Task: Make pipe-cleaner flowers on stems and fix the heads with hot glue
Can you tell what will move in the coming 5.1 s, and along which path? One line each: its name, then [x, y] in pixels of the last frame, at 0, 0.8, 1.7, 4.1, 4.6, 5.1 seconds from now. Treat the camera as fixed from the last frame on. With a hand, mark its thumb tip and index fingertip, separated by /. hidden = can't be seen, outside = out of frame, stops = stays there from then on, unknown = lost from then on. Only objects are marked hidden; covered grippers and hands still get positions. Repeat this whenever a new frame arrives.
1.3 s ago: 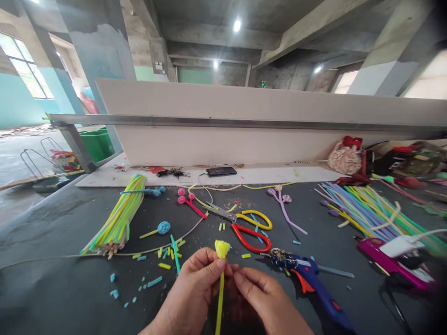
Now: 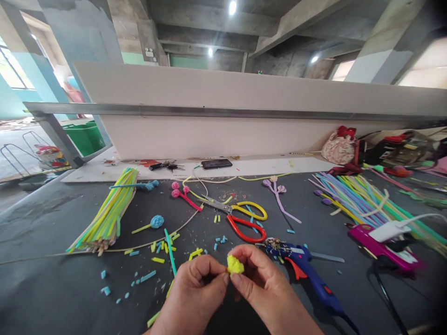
yellow pipe-cleaner flower on stem: [235, 265] [229, 290] [238, 301] [163, 205] [162, 203] hidden
left hand: [234, 276]/[231, 289] [236, 291]/[233, 300] [233, 298]/[235, 300] [160, 209]/[155, 209] [155, 206]/[152, 207] [159, 195]/[156, 190]
right hand: [229, 272]/[229, 259] [238, 314]/[238, 274] [242, 317]/[230, 285] unknown

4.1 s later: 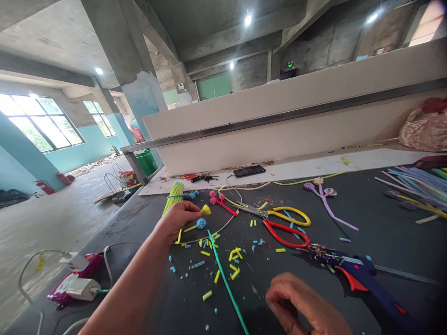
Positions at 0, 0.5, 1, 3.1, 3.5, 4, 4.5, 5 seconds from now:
yellow pipe-cleaner flower on stem: [205, 210] [204, 209] hidden [184, 213] stops
yellow pipe cleaner: hidden hidden hidden hidden hidden [149, 250] [87, 180] [353, 209]
left hand: [203, 213]/[199, 213] [199, 211]/[197, 212] [201, 203]/[198, 199] [163, 229]/[161, 223] unknown

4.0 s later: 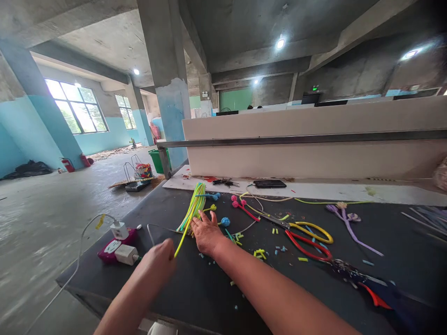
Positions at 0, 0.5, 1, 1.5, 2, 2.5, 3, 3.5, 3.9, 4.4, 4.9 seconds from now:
yellow pipe cleaner: [184, 234] [169, 165] [397, 222] [276, 238] [337, 294] [379, 322] outside [364, 323] [362, 320] outside outside
left hand: [169, 258]/[171, 262] [165, 272]/[159, 257] [297, 296]/[286, 298] [287, 305]/[271, 306] [273, 298]/[268, 308] [279, 293]/[287, 307] outside [275, 324]/[269, 321] [272, 330]/outside outside outside
right hand: [191, 235]/[190, 225] [204, 224]/[199, 204] [312, 249]/[293, 248] [310, 297]/[292, 279] [303, 292]/[284, 283] [297, 325]/outside outside outside outside outside outside

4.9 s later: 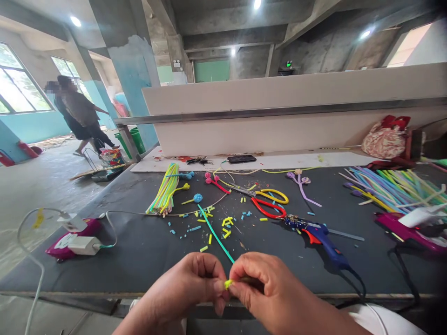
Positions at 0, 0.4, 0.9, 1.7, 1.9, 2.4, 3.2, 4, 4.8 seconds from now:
yellow pipe cleaner: [228, 284] [233, 283] [236, 273] [241, 259] [243, 260] [245, 258] [247, 256] [252, 266] [305, 250]
left hand: [232, 287]/[224, 291] [232, 279]/[228, 290] [225, 290]/[230, 308] [235, 262]/[241, 257] [240, 259]/[247, 261] [234, 263]/[248, 266] [239, 268]/[250, 264] [249, 278]/[245, 290] [226, 283]/[227, 303]
right hand: [233, 285]/[236, 297] [233, 281]/[237, 295] [234, 296]/[237, 306] [238, 258]/[250, 271] [238, 257]/[250, 269] [239, 259]/[247, 268] [253, 257]/[256, 265] [259, 249]/[258, 257] [256, 286]/[256, 300]

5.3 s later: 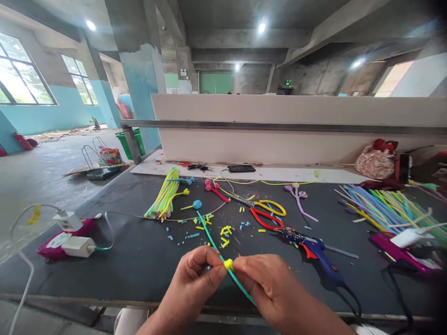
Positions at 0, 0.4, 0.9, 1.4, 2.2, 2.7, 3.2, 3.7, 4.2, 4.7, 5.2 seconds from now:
yellow pipe cleaner: [228, 264] [228, 260] [239, 315] [241, 255] [264, 241] [262, 259] [260, 253] [258, 265] [237, 268] [257, 263] [263, 249]
left hand: [227, 268]/[217, 280] [218, 261]/[223, 274] [225, 317]/[225, 325] [236, 296]/[225, 293] [257, 246]/[256, 261] [248, 253]/[260, 237] [265, 292]/[278, 287] [263, 279]/[273, 287] [248, 245]/[235, 240] [228, 243]/[225, 245] [234, 262]/[253, 265]
right hand: [240, 276]/[240, 292] [240, 284]/[238, 297] [249, 296]/[243, 311] [249, 288]/[240, 284] [264, 243]/[260, 248] [272, 226]/[268, 235] [265, 223]/[264, 235] [248, 243]/[254, 248] [235, 266]/[233, 278] [250, 264]/[250, 275] [255, 250]/[259, 249]

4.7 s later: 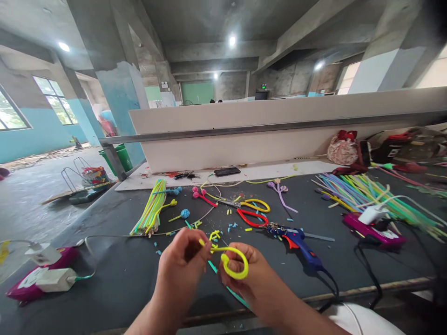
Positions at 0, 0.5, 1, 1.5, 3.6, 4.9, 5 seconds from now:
yellow pipe cleaner: [234, 261] [239, 245] [235, 240] [230, 244] [227, 258] [219, 267] [219, 267]
left hand: [209, 246]/[205, 249] [213, 263]/[231, 263] [227, 260]/[229, 275] [235, 255]/[226, 267] unknown
right hand: [225, 262]/[228, 273] [231, 248]/[235, 247] [231, 239]/[232, 244] [233, 248]/[232, 252] [228, 254]/[227, 261] [215, 261]/[216, 271] [215, 260]/[217, 272]

